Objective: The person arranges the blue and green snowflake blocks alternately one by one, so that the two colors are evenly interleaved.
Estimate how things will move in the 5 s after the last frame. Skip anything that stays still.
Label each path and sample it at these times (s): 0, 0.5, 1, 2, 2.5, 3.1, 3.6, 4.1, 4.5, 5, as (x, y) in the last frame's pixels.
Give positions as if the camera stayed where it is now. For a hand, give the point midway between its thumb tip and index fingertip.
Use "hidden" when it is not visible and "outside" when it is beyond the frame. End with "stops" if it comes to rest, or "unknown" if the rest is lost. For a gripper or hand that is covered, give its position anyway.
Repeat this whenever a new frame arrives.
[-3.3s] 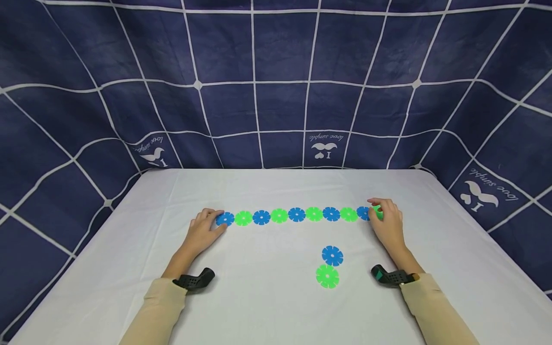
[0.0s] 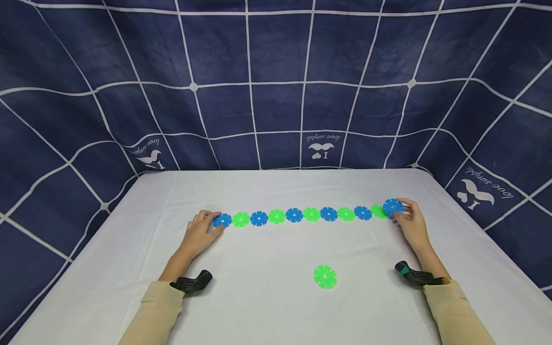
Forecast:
right hand: (398, 206) (406, 212) (400, 215) (398, 214) (397, 214) (397, 214) (396, 214) (381, 205) (353, 210) (324, 249)

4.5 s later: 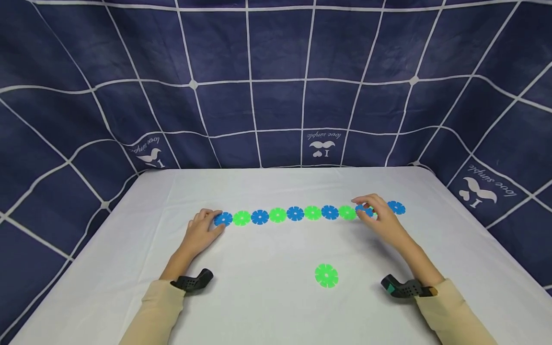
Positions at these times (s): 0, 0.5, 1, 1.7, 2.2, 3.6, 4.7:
green snowflake block: (326, 275) (326, 275) (326, 275) (326, 276) (327, 275) (379, 212) (420, 208)
right hand: (354, 209) (325, 247) (322, 272) (322, 283) (323, 282) (380, 208) (431, 213)

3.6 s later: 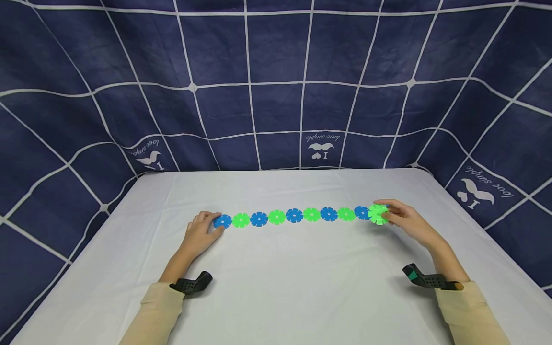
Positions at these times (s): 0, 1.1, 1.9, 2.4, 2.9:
green snowflake block: (378, 214) (418, 210) (415, 211) (412, 208) (411, 208)
right hand: (379, 209) (429, 215) (419, 218) (416, 215) (414, 214)

